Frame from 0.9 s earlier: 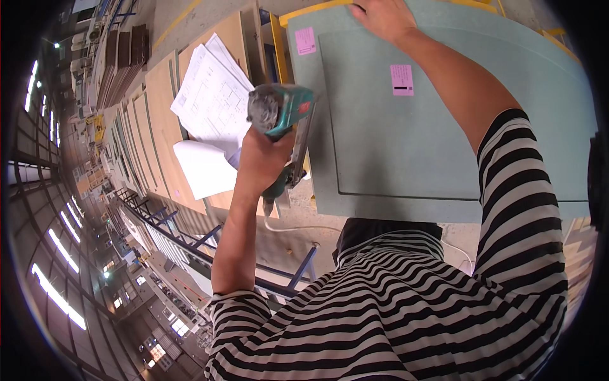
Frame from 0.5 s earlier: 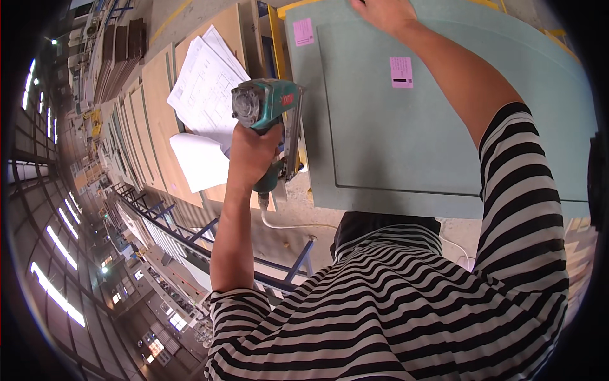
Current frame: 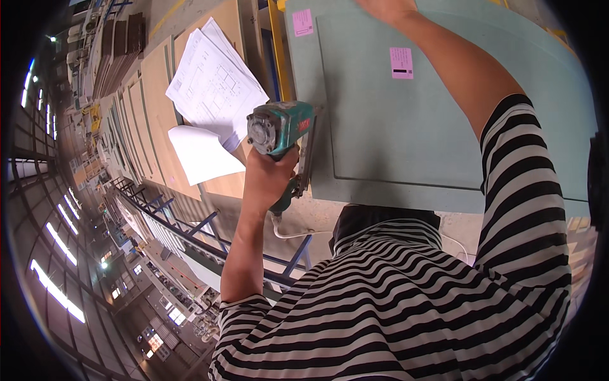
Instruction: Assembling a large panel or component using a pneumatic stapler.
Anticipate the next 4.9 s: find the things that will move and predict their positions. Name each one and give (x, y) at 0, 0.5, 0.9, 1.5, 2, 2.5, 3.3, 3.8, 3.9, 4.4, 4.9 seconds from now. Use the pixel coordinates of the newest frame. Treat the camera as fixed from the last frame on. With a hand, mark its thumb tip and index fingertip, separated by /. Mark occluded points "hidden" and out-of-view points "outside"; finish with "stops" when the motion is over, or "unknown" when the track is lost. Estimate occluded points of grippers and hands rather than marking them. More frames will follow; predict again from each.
teal pneumatic stapler: (282, 143) (275, 150) (289, 174) (294, 180) (283, 186) (290, 252) (329, 273) (374, 249) (375, 250) (322, 70) (317, 8)
left hand: (294, 149)/(294, 152) (289, 155)/(287, 156) (299, 179)/(300, 174) (302, 186)/(300, 183) (296, 187)/(293, 187) (298, 251)/(297, 252) (340, 274)/(338, 274) (384, 253)/(378, 250) (387, 252)/(381, 249) (334, 75)/(330, 98) (323, 3)/(319, 18)
right hand: outside outside outside outside outside (353, 32)/(343, 2) (411, 237)/(413, 215) (510, 67)/(513, 46) (508, 39)/(511, 19) (498, 32)/(495, 12) (501, 35)/(500, 17)

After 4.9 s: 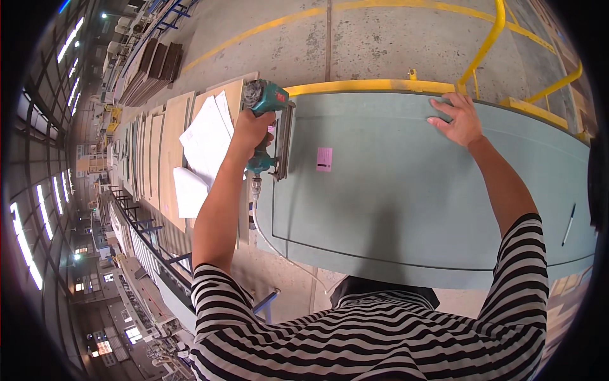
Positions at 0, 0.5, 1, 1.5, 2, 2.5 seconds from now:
teal pneumatic stapler: (269, 116) (271, 112) (276, 121) (290, 108) (297, 120) (322, 104)
left hand: (273, 113)/(271, 123) (277, 111)/(275, 121) (280, 121)/(278, 131) (298, 108)/(294, 119) (305, 121)/(302, 130) (329, 104)/(325, 113)

